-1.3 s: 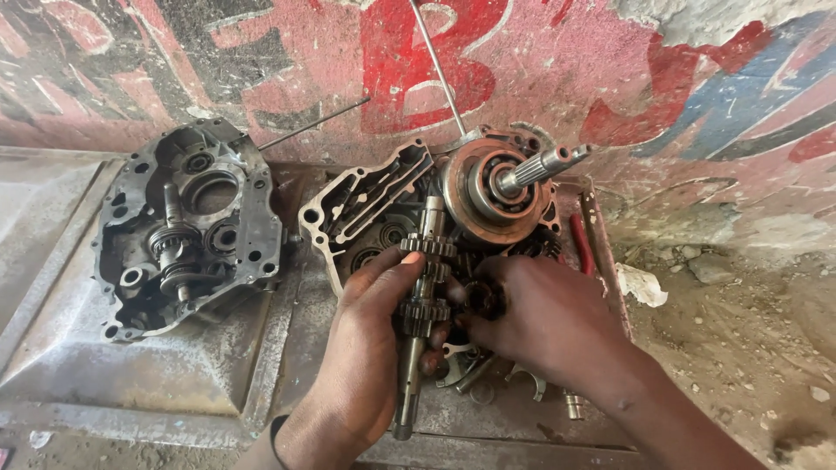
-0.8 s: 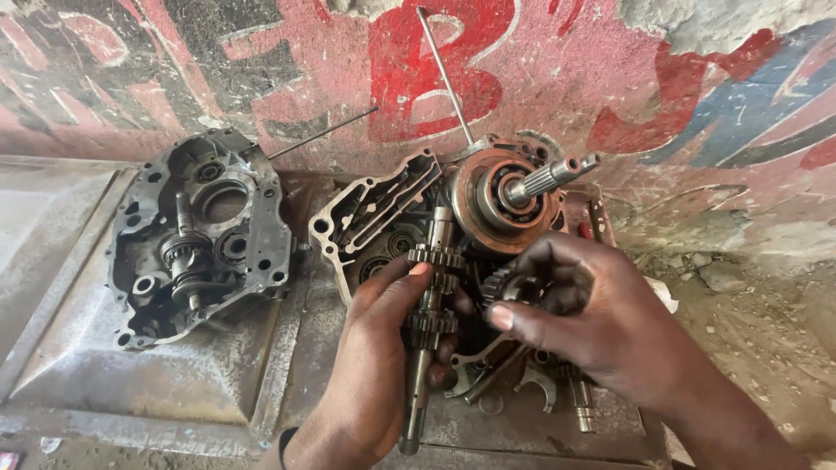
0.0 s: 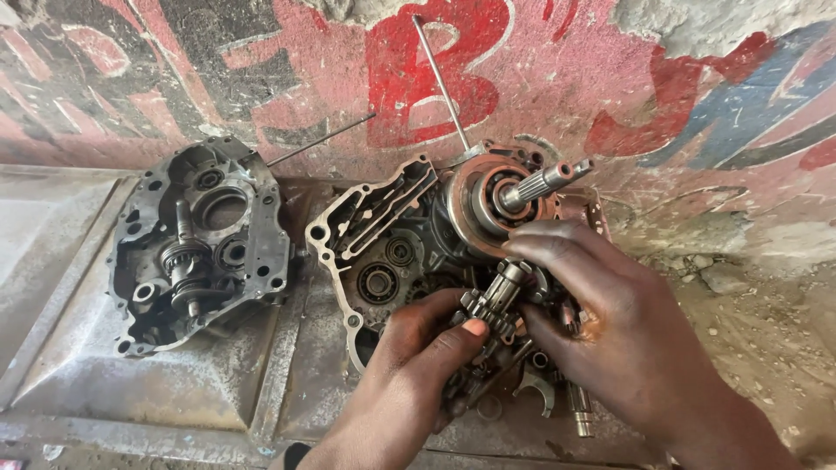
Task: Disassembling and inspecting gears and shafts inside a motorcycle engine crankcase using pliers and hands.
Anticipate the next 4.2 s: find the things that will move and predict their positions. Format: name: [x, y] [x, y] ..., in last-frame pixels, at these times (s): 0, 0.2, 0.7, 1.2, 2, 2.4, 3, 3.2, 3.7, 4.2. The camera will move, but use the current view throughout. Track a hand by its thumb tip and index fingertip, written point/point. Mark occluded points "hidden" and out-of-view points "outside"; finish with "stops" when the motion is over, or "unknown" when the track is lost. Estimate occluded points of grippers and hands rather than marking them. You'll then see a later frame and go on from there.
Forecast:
small steel gear: [542, 282] [533, 274] [539, 284] [529, 292] [526, 296] [534, 296] [540, 276] stops
left hand: [485, 320]/[492, 343] [491, 327]/[510, 334] [506, 335]/[514, 311] [512, 346]/[504, 299] [515, 347]/[494, 298] [521, 353]/[497, 296] [519, 357]/[501, 296] [512, 356]/[498, 294] stops
right hand: [523, 309]/[504, 246] [534, 314]/[506, 231] [551, 317]/[506, 250] [541, 329]/[499, 257] [539, 330]/[499, 263] [544, 333]/[501, 269] [552, 307]/[529, 249] [544, 306]/[525, 249] [536, 300]/[525, 260] [536, 295]/[522, 262]

